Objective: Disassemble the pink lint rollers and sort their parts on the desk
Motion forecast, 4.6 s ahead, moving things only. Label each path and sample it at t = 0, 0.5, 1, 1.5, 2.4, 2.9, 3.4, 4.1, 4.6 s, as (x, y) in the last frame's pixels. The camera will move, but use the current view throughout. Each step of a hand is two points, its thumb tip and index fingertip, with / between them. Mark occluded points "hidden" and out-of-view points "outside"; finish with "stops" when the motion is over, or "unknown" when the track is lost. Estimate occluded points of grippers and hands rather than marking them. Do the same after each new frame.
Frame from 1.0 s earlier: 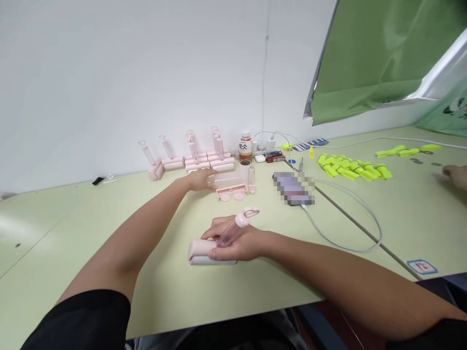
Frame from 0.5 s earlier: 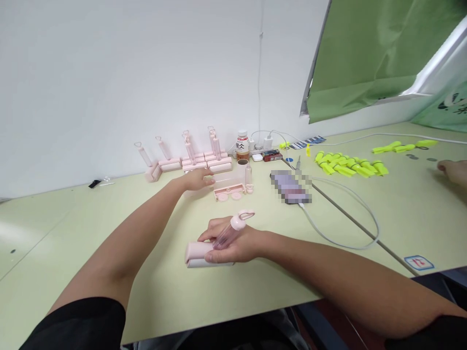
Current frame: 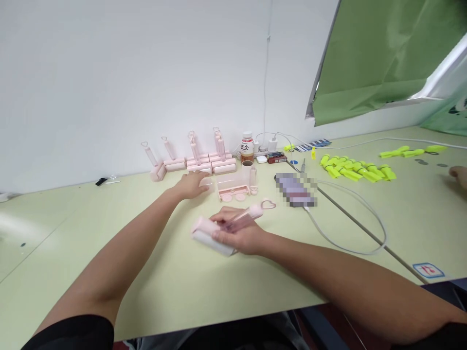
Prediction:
pink lint roller frame: (209, 227) (204, 209) (215, 245) (208, 232) (207, 231) (209, 241) stops
white adhesive roll: (212, 243) (192, 207) (213, 222) (207, 220) (208, 212) (207, 214) (207, 212) stops
clear pink handle tube: (237, 222) (231, 222) (235, 261) (206, 264) (203, 261) (206, 271) stops
pink heart-loop cap: (263, 207) (259, 233) (254, 295) (205, 305) (198, 299) (203, 316) stops
translucent pink roller cover: (207, 183) (199, 190) stops
left hand: (209, 187)/(209, 175) (205, 205)/(204, 198) (230, 230)/(227, 219) (215, 225)/(212, 222) (213, 211)/(209, 214) (209, 221)/(208, 208) (207, 214)/(196, 201) (203, 209)/(192, 199) (203, 209)/(190, 202)
right hand: (211, 236)/(207, 225) (218, 222)/(210, 211) (223, 217)/(224, 207) (216, 222)/(225, 213) (219, 218)/(226, 213) (223, 219)/(229, 219) (224, 218)/(220, 206) (223, 215)/(216, 207) (223, 212)/(218, 206)

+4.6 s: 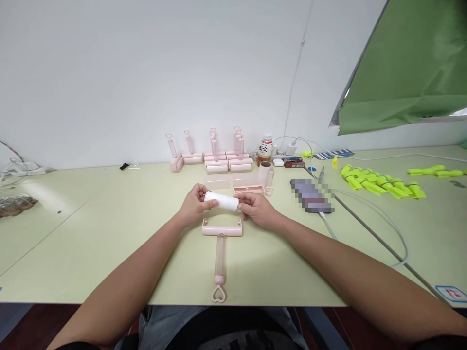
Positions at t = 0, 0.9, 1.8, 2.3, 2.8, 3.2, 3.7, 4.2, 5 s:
pink lint roller frame: (222, 230) (222, 230) (222, 230) (222, 230) (222, 230) (222, 230) (222, 230) (222, 230) (223, 203)
white adhesive roll: (222, 201) (231, 202) (232, 196) (188, 174) (199, 175) stops
clear pink handle tube: (220, 256) (220, 256) (220, 256) (220, 256) (220, 256) (220, 256) (220, 256) (220, 256) (235, 227)
pink heart-loop cap: (219, 290) (219, 290) (219, 290) (219, 290) (219, 290) (219, 290) (219, 290) (219, 290) (255, 245)
round pink end cap: hidden (214, 203) (214, 206) (214, 206) (214, 206) (220, 207) (227, 207) hidden hidden
left hand: (219, 202)/(207, 193) (223, 198)/(211, 197) (212, 188)/(215, 195) (184, 167)/(184, 170) (202, 173)/(203, 173) (238, 211)/(239, 213) (225, 208)/(223, 212) (223, 197)/(221, 200) (222, 209)/(213, 216)
right hand: (237, 208)/(232, 201) (237, 202)/(234, 200) (241, 199)/(235, 195) (239, 197)/(236, 199) (238, 198)/(236, 200) (242, 190)/(235, 198) (235, 196)/(235, 199) (232, 208)/(232, 209) (229, 218)/(234, 213)

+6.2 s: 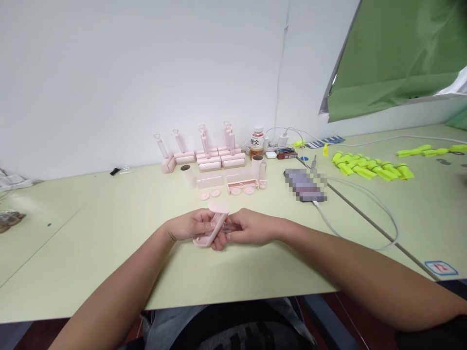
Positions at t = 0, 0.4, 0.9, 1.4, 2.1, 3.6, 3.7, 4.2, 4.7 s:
pink lint roller frame: (212, 227) (222, 222) (188, 185) (188, 186) (214, 197) (210, 190) stops
clear pink handle tube: (227, 228) (221, 228) (214, 228) (198, 213) (198, 227) (214, 211) (212, 208) (211, 209) (167, 183)
left hand: (220, 228)/(225, 233) (227, 222)/(222, 233) (194, 182)/(189, 188) (189, 188)/(185, 192) (210, 198)/(211, 200) (214, 200)/(206, 212) (207, 193)/(198, 206) (218, 201)/(211, 211) (179, 180)/(172, 184)
right hand: (231, 241)/(224, 242) (235, 229)/(232, 232) (214, 233)/(210, 219) (198, 217)/(201, 211) (200, 231)/(204, 225) (209, 220)/(213, 219) (215, 222)/(221, 223) (218, 230)/(229, 232) (222, 232)/(220, 233)

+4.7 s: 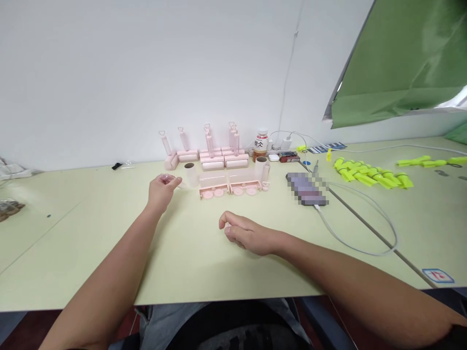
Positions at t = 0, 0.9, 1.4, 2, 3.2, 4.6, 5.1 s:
clear pink handle tube: (169, 180) (190, 179) stops
pink heart-loop cap: (227, 227) (224, 226) (225, 226) (181, 188) hidden hidden (189, 185)
left hand: (181, 178)/(175, 181) (196, 181)/(187, 179) (226, 231)/(229, 231) (188, 194)/(182, 195) (192, 187)/(186, 189) (211, 169)/(204, 171) unknown
right hand: (224, 231)/(221, 232) (220, 229)/(211, 220) (222, 222)/(222, 217) (220, 222)/(218, 219) (220, 226)/(218, 225) (219, 229)/(218, 228) (220, 234)/(217, 230)

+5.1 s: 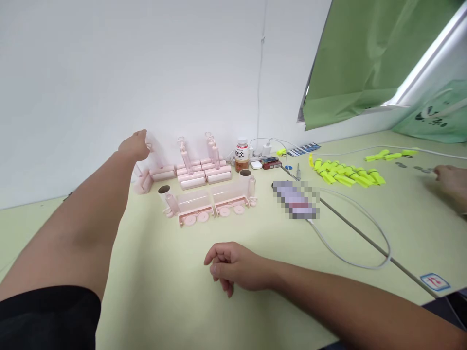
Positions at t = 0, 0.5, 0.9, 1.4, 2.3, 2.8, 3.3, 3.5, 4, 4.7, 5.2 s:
pink lint roller frame with handle: (159, 169) (156, 166) (180, 176) (207, 224) (181, 211) (186, 213) (188, 214) (202, 222) (205, 242) (207, 264) (209, 268)
translucent pink roller cover: (162, 175) (160, 172) (191, 188) (223, 234) (233, 218) (232, 213) (230, 214) (232, 217) (239, 227) stops
white adhesive roll: hidden hidden hidden (221, 232) (191, 218) (197, 222) (200, 224) (216, 227) (221, 246) (221, 259) (224, 262)
right hand: (213, 273)/(209, 268) (211, 276)/(208, 269) (217, 238)/(219, 204) (216, 245)/(214, 221) (242, 223)/(228, 207) (238, 218)/(227, 205) (234, 219)/(226, 200) (222, 238)/(216, 211) (214, 268)/(214, 248) (255, 200)/(257, 193) (253, 198)/(251, 193)

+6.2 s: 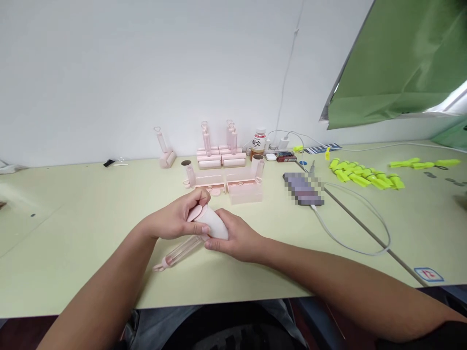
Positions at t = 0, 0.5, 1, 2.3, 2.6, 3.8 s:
pink lint roller frame with handle: (200, 233) (197, 235) (188, 219) (194, 235) stops
white adhesive roll: (213, 223) (212, 221) (229, 203) (227, 212) (228, 213) (227, 209)
pink heart-loop cap: (219, 201) (190, 209) (168, 192) hidden hidden hidden
left hand: (211, 231)/(201, 210) (205, 231)/(194, 208) (187, 202)/(176, 196) (210, 214)/(215, 206) (207, 216)/(215, 209) (218, 205)/(217, 199)
right hand: (204, 245)/(209, 223) (205, 239)/(213, 227) (219, 218)/(225, 205) (229, 225)/(224, 215) (230, 226)/(224, 216) (223, 213)/(225, 219)

